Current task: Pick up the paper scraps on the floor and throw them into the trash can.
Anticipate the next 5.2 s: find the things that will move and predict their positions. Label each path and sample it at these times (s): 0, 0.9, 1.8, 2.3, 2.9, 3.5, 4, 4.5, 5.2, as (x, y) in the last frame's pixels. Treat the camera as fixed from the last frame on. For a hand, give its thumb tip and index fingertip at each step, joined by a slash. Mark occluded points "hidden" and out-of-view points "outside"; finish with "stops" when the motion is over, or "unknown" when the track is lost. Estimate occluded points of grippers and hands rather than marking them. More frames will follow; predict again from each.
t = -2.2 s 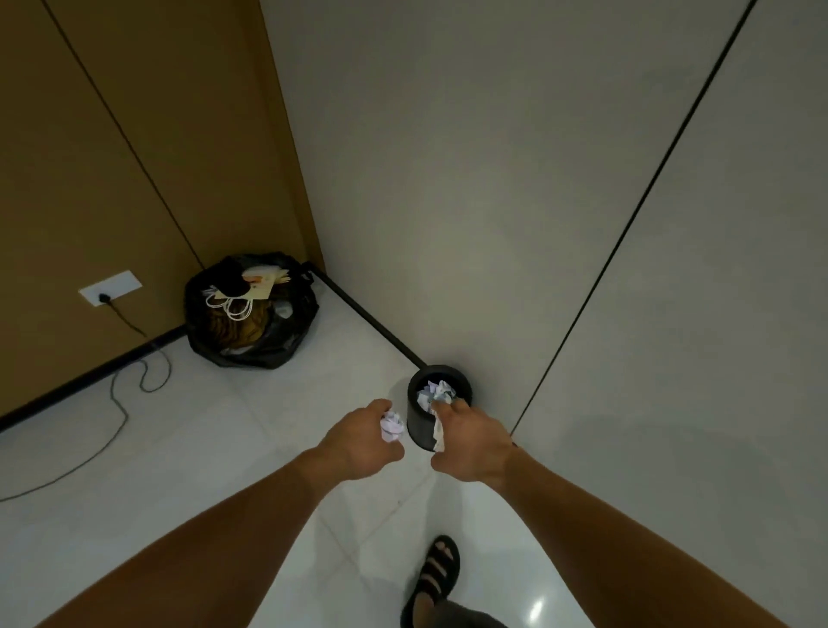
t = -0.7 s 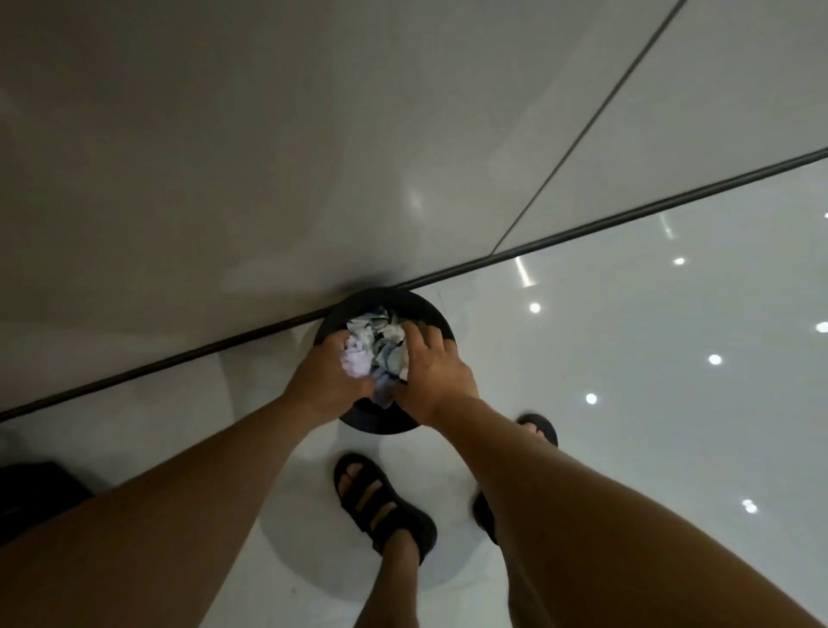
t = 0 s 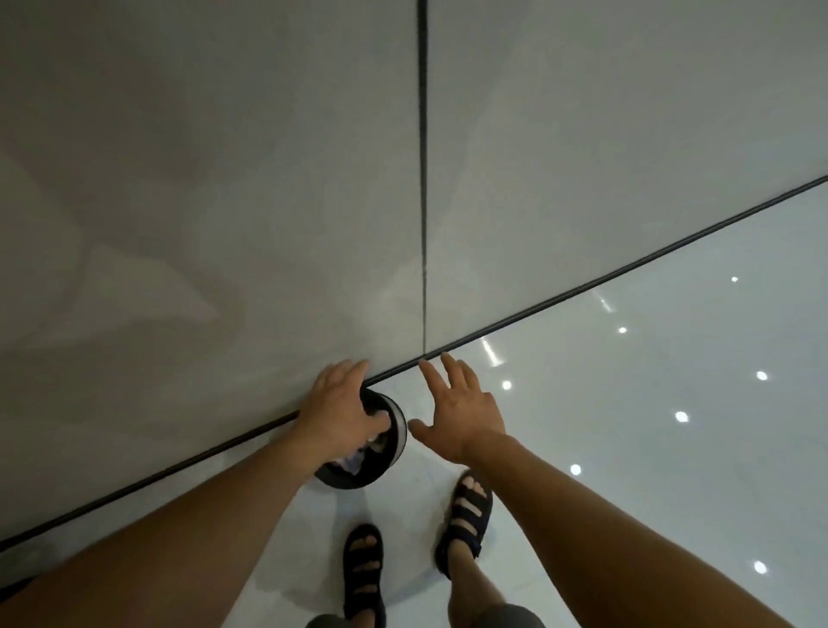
left hand: (388, 408)/(362, 354) outside outside outside outside outside outside outside outside
right hand: (408, 416)/(426, 352) outside outside outside outside outside outside outside outside

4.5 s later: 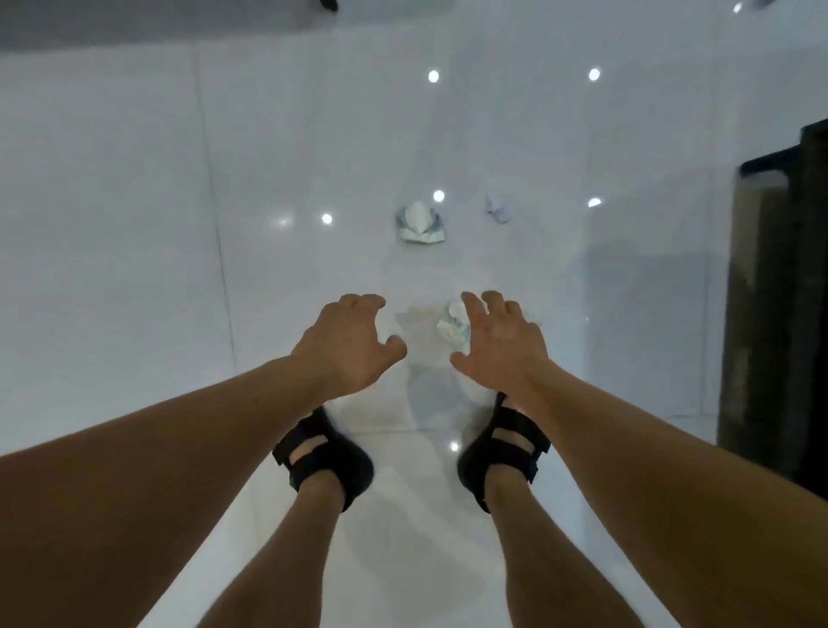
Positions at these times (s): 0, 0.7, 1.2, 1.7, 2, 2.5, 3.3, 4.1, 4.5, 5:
crushed blue-white paper cup: (454, 324) (389, 307) (320, 329) (250, 263) outside hidden hidden hidden hidden hidden
crushed blue-white paper cup: (419, 223) (419, 223) (409, 229) (336, 254) outside hidden hidden hidden hidden hidden
left hand: (400, 334)/(379, 291) (404, 312)/(398, 295) (335, 335)/(318, 311) (255, 273)/(233, 230) outside unknown
right hand: (451, 351)/(467, 291) (382, 332)/(383, 285) (404, 253)/(397, 211) (330, 272)/(316, 225) outside unknown

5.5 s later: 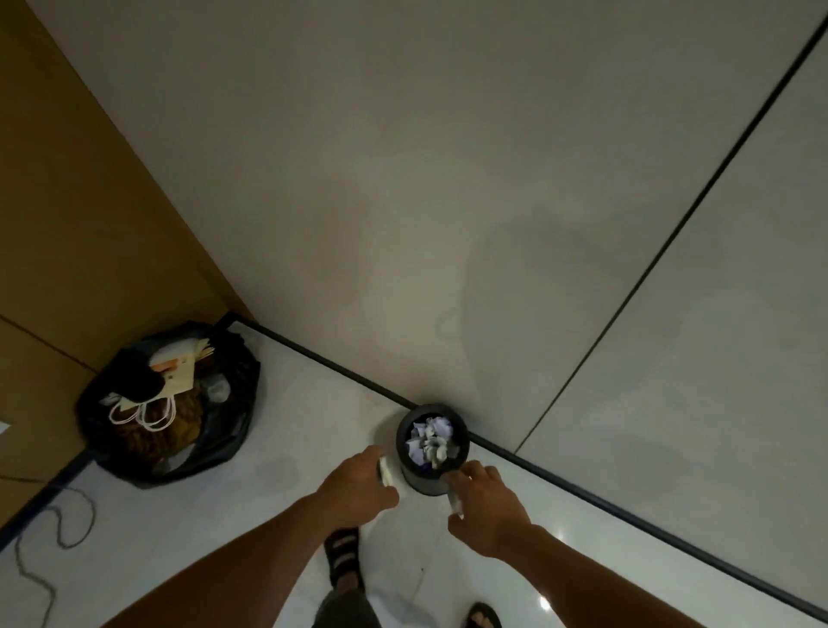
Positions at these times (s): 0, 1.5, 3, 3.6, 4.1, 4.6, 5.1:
left hand: (398, 490)/(383, 448) (450, 437)/(455, 413) outside unknown
right hand: (448, 515)/(443, 471) (454, 457)/(478, 440) unknown

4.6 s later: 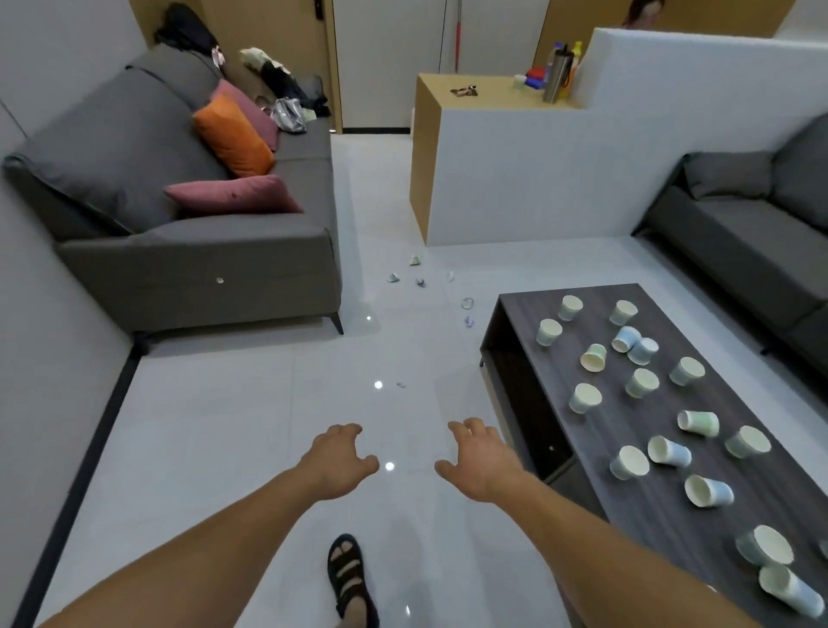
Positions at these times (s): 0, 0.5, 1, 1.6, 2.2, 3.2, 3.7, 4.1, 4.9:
small lilac paper scrap: (401, 385) (401, 385) (401, 385) (401, 385) hidden (433, 312) (428, 319) hidden hidden
crumpled lilac paper scrap: (468, 321) (468, 321) (468, 321) (468, 321) (468, 321) (468, 321) (456, 313) (441, 275) (423, 302)
left hand: (374, 457)/(355, 424) (382, 310)/(372, 297) (397, 254)/(387, 251) (397, 298)/(391, 299) (397, 353)/(392, 354) (441, 296)/(443, 300) (434, 304)/(435, 308) (442, 269)/(446, 273) (423, 298)/(424, 301)
right hand: (436, 461)/(451, 421) (426, 326)/(441, 308) (430, 273)/(437, 267) (404, 324)/(405, 319) (403, 376)/(399, 376) (465, 317)/(473, 315) (453, 313)/(456, 311) (436, 276)/(445, 271) (454, 308)/(456, 302)

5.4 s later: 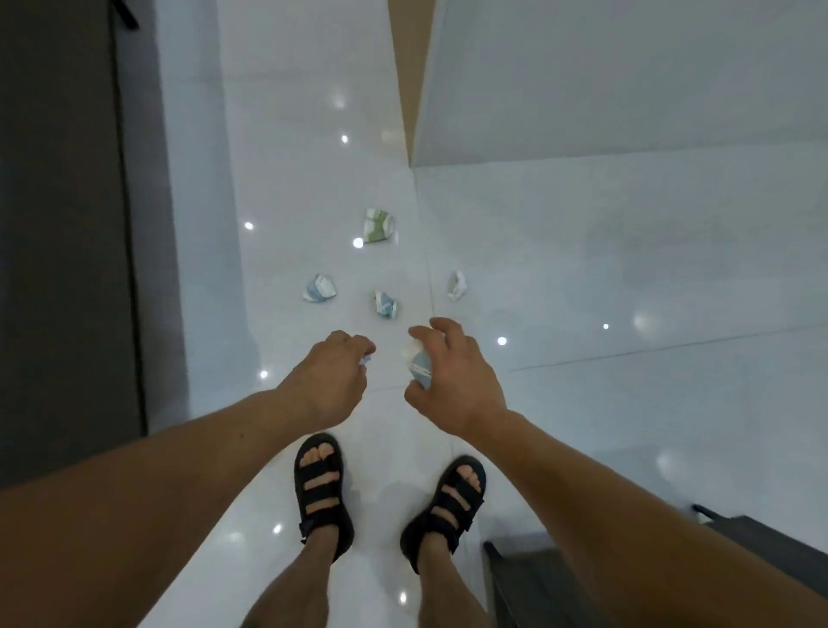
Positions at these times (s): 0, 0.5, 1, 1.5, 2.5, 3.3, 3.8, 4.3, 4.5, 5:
crumpled lilac paper scrap: (365, 360) outside hidden hidden hidden hidden hidden hidden hidden hidden
flattened blue paper cup: (419, 364) (155, 571) hidden hidden hidden hidden hidden hidden hidden hidden
left hand: (361, 357)/(370, 342) outside unknown
right hand: (408, 382)/(414, 325) outside/(74, 452) unknown

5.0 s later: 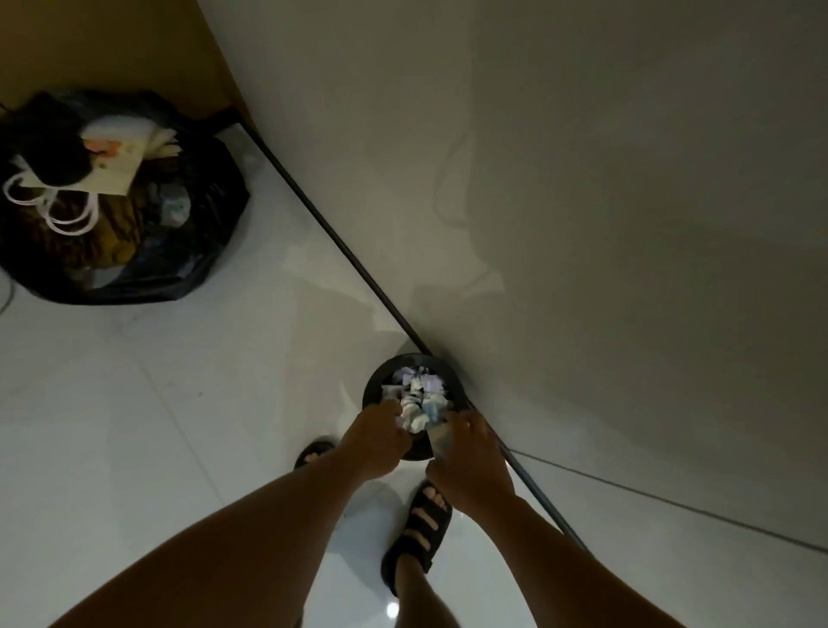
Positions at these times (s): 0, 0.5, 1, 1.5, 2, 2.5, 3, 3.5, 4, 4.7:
crumpled lilac paper scrap: (401, 421) (382, 409) hidden hidden hidden hidden hidden hidden hidden hidden
flattened blue paper cup: (440, 438) (426, 413) hidden hidden hidden hidden hidden hidden hidden hidden
left hand: (402, 426)/(398, 410) (389, 409)/(386, 412) (392, 400)/(398, 372) outside unknown
right hand: (432, 461)/(445, 412) (407, 426)/(433, 397) (432, 462)/(493, 429) outside unknown

